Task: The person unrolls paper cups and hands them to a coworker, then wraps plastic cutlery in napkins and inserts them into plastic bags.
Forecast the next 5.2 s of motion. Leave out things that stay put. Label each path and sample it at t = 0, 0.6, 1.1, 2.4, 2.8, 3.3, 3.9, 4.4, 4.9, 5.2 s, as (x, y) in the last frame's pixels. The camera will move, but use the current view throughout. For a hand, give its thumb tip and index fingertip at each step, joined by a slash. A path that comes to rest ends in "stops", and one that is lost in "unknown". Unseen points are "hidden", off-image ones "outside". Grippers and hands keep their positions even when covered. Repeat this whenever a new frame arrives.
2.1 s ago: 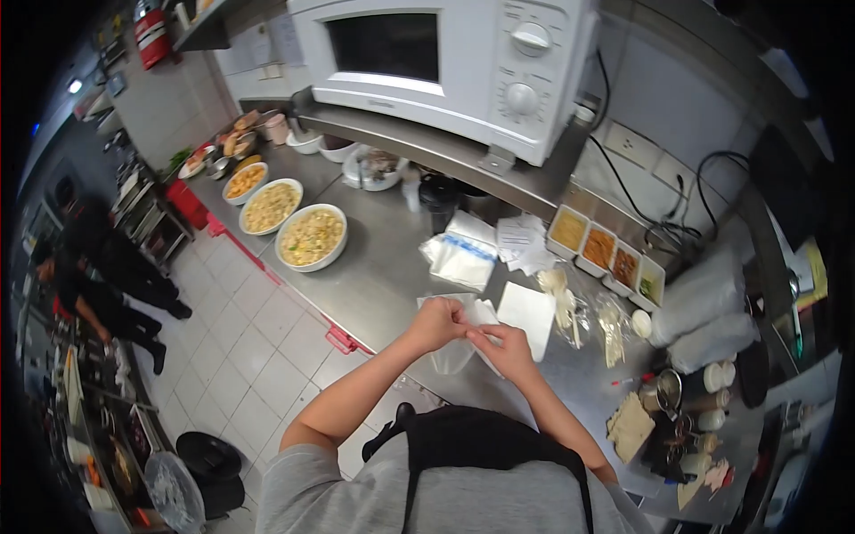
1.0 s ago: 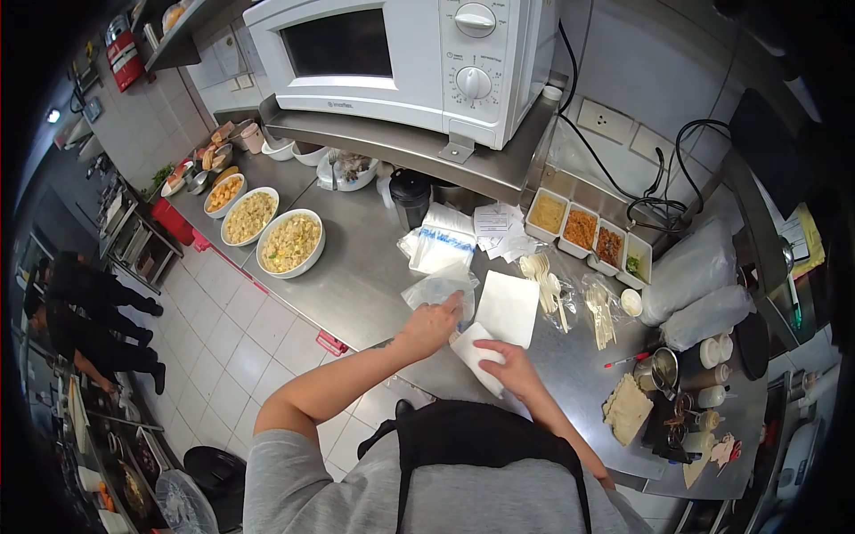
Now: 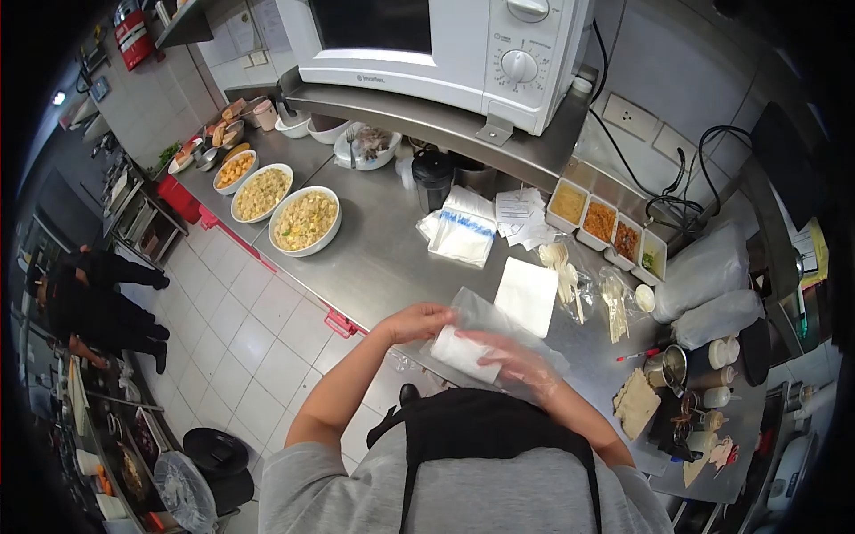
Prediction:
clear plastic bag: (492, 344) (489, 348) (483, 345) (470, 341) (465, 340) (455, 308) (451, 307) (455, 307) (446, 299) (454, 309)
napkin-wrapped cutlery bundle: (466, 354) (467, 353) (463, 352) (445, 358) (441, 350) (433, 296) (437, 305) (439, 303) (430, 302) (435, 321)
left hand: (451, 313)/(453, 310) (447, 310)/(447, 313) (443, 306)/(444, 309) (479, 338)/(473, 298) (437, 325)/(433, 309) (397, 332)/(396, 328) (408, 286)/(405, 291) (451, 306)/(460, 286) (447, 306)/(450, 279) (436, 304)/(429, 301)
right hand: (484, 365)/(461, 336) (479, 356)/(477, 340) (477, 350)/(478, 348) (504, 308)/(513, 282) (499, 322)/(502, 316) (487, 346)/(487, 344) (501, 301)/(507, 304) (501, 304)/(504, 302) (466, 311)/(485, 280) (504, 290)/(506, 277)

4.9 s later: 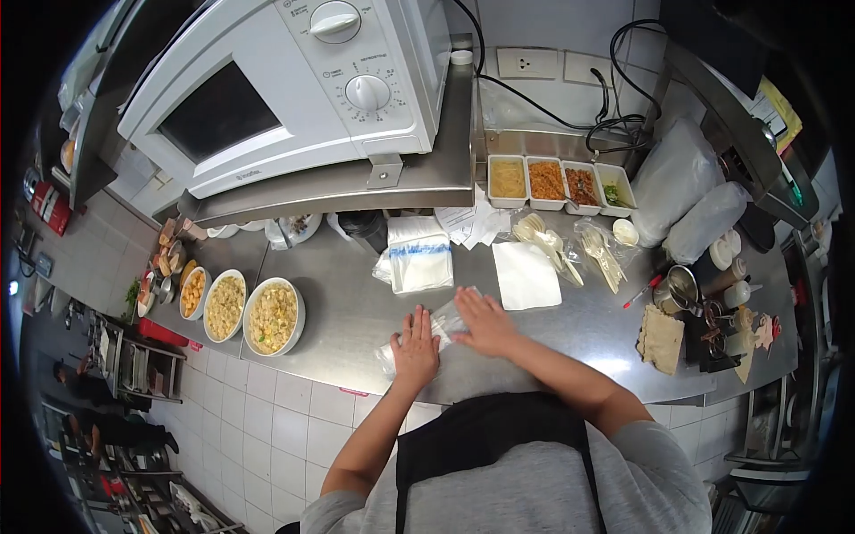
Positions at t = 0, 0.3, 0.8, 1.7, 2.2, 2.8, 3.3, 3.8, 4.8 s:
clear plastic bag: (430, 334) (442, 340) (454, 322) (458, 336) (477, 356) (488, 350) (549, 347) (599, 361) (669, 354)
napkin-wrapped cutlery bundle: (417, 344) (430, 358) (461, 355) (469, 358) (476, 358) (487, 352) (551, 351) (600, 364) (672, 354)
left hand: (435, 339)/(425, 313) (423, 342)/(416, 342) (440, 338)/(439, 331) (444, 324)/(452, 322) (449, 334)/(455, 333) (468, 342)/(476, 331) (540, 340)/(544, 321) (580, 360)/(591, 350) (670, 375)/(670, 356)
right hand: (454, 337)/(459, 298) (480, 302)/(477, 286) (460, 347)/(447, 337) (476, 325)/(471, 323) (480, 319)/(476, 321) (497, 332)/(492, 324) (564, 337)/(562, 328) (610, 350)/(604, 340) (746, 357)/(745, 356)

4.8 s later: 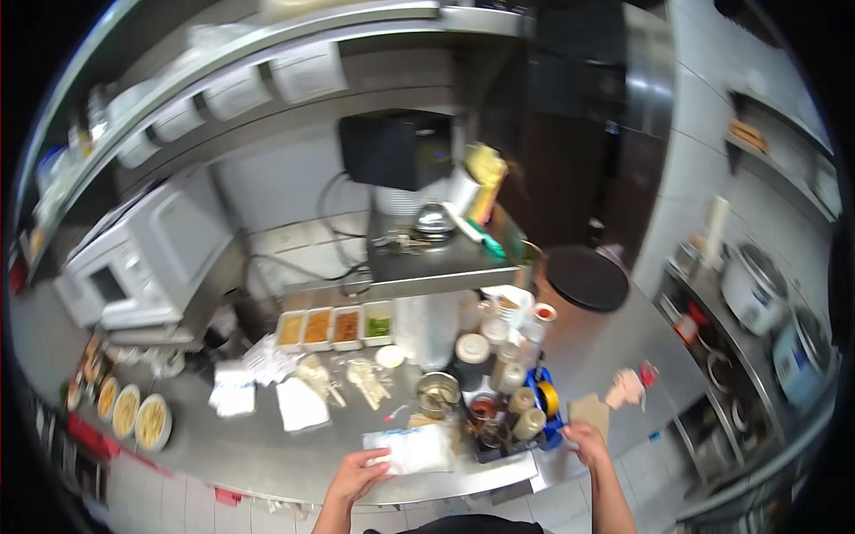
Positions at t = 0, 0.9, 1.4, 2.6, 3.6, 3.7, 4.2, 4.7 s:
clear plastic bag: (409, 451) (305, 370) (237, 377) (264, 410) (236, 374) stops
napkin-wrapped cutlery bundle: (414, 451) (305, 374) (236, 380) (262, 410) (234, 376) stops
beige cloth: (438, 427) (438, 427) (438, 427) (438, 427) (438, 427) (438, 427) (413, 447) (394, 448)
left hand: (385, 466)/(388, 451) (274, 409)/(269, 394) (208, 409)/(200, 394) (235, 398)/(236, 397) (213, 378)/(209, 376) (222, 375)/(213, 368) (390, 460)/(395, 445) (320, 432)/(303, 408)
right hand: (565, 430)/(567, 429) (343, 436)/(337, 395) (219, 395)/(231, 383) (240, 392)/(242, 388) (350, 437)/(356, 433) (372, 433)/(380, 423) (412, 456)/(414, 451) (341, 404)/(343, 400)

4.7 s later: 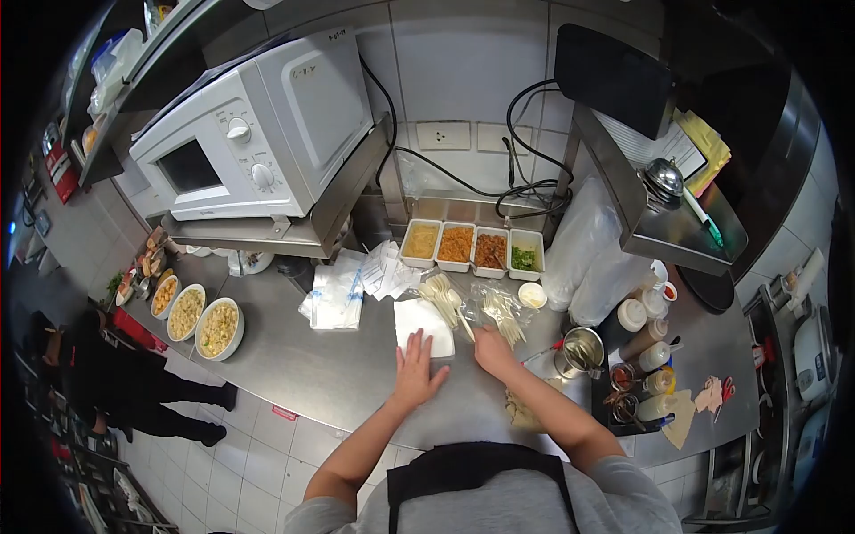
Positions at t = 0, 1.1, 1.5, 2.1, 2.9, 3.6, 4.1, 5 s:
stack of white napkins: (423, 327) (423, 327) (423, 327) (423, 327) (415, 346) (407, 375) stops
white plastic spoon: (466, 327) (447, 397) (466, 388) (445, 398) (482, 328) (409, 344) (409, 343) hidden
white plastic fork: hidden (519, 332) (503, 373) (449, 400) (480, 326) (406, 342) (406, 341) hidden
bag of plastic forks: (501, 314) (501, 314) (511, 371) (526, 345) stops
left hand: (449, 371)/(434, 341) (443, 350)/(454, 357) (445, 348)/(456, 355) (418, 348)/(429, 372) (404, 345)/(389, 336) (406, 391)/(408, 384) (408, 377)/(406, 382) (408, 360)/(406, 360)
right hand: (476, 340)/(477, 336) (531, 338)/(533, 338) (536, 378)/(538, 382) (445, 405)/(449, 394) (479, 344)/(479, 347) (411, 358)/(415, 363) (410, 357)/(416, 364) (423, 352)/(414, 345)

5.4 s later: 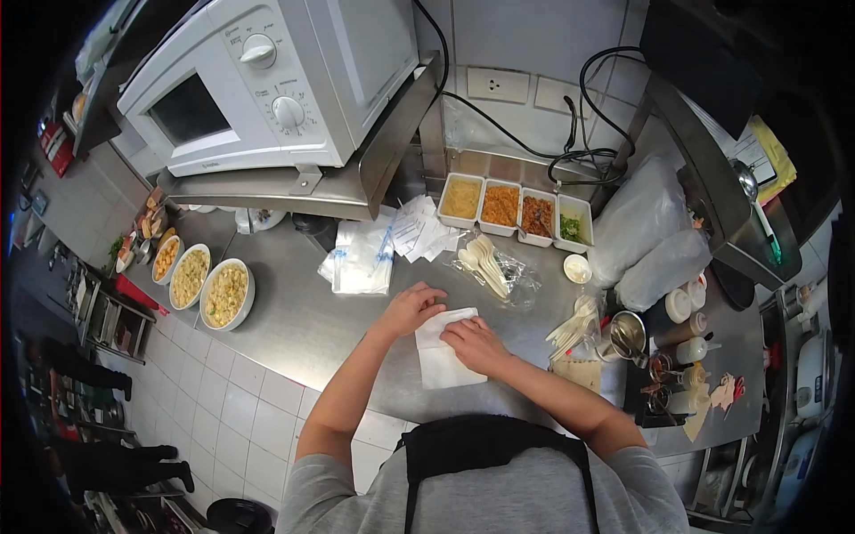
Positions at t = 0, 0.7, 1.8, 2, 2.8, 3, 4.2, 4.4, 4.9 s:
white paper napkin: (446, 330) (444, 343) (506, 368) (556, 378) (485, 365) (464, 356) (490, 306) (500, 305) (485, 312)
clear plastic bag: hidden hidden hidden hidden (354, 272) (352, 270) (450, 297) (453, 302) (435, 304)
pack of plastic bags with blue stripe: (361, 266) (361, 266) (361, 266) (361, 266) (361, 266) (357, 263) (373, 291) (362, 268) (361, 272)
left hand: (439, 310)/(443, 299) (432, 346)/(431, 340) (468, 339)/(472, 339) (552, 389)/(559, 366) (364, 287)/(345, 277) (365, 283)/(352, 275) (413, 305)/(409, 293) (394, 298)/(389, 278) (380, 299)/(390, 304)
right hand: (459, 346)/(447, 340) (454, 331)/(449, 321) (520, 379)/(510, 376) (572, 392)/(563, 386) (504, 375)/(491, 371) (480, 365)/(470, 359) (498, 289)/(491, 299) (515, 295)/(505, 304) (497, 297)/(491, 307)

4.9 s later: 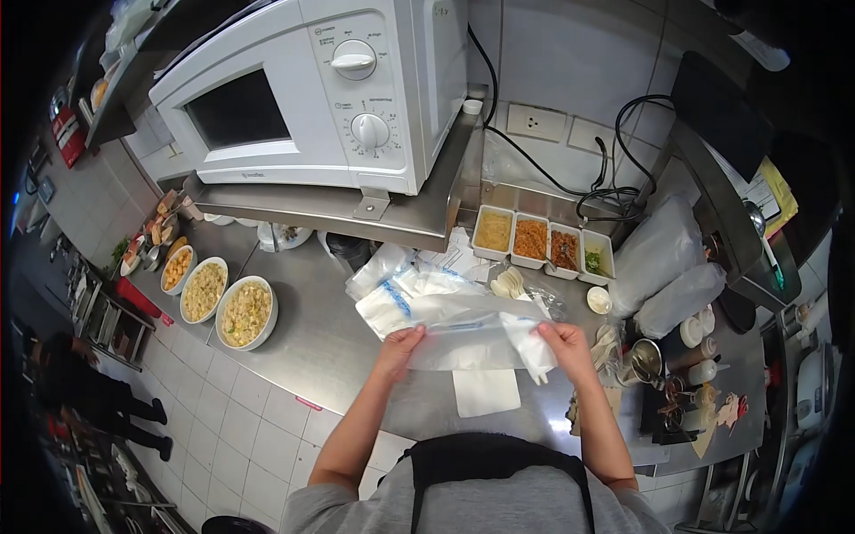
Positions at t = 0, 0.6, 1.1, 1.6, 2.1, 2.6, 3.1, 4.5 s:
white paper napkin: (529, 342) (454, 367) (501, 363) (510, 364) (522, 350) (499, 361) (501, 367) (509, 372)
clear plastic bag: (478, 334) (417, 335) (448, 349) (455, 359) (459, 356) (457, 359) (449, 363) (459, 368)
left hand: (420, 327)/(428, 333) (387, 302)/(383, 302) (493, 361)/(489, 361) (503, 366)/(501, 365) (557, 382)/(564, 361) (590, 416)/(590, 404) (513, 364)/(498, 366) (495, 359)/(495, 363)
right hand: (541, 328)/(533, 337) (458, 389)/(456, 370) (502, 374)/(500, 359) (512, 360)/(512, 358) (501, 360)/(501, 357) (504, 367)/(504, 364) stops

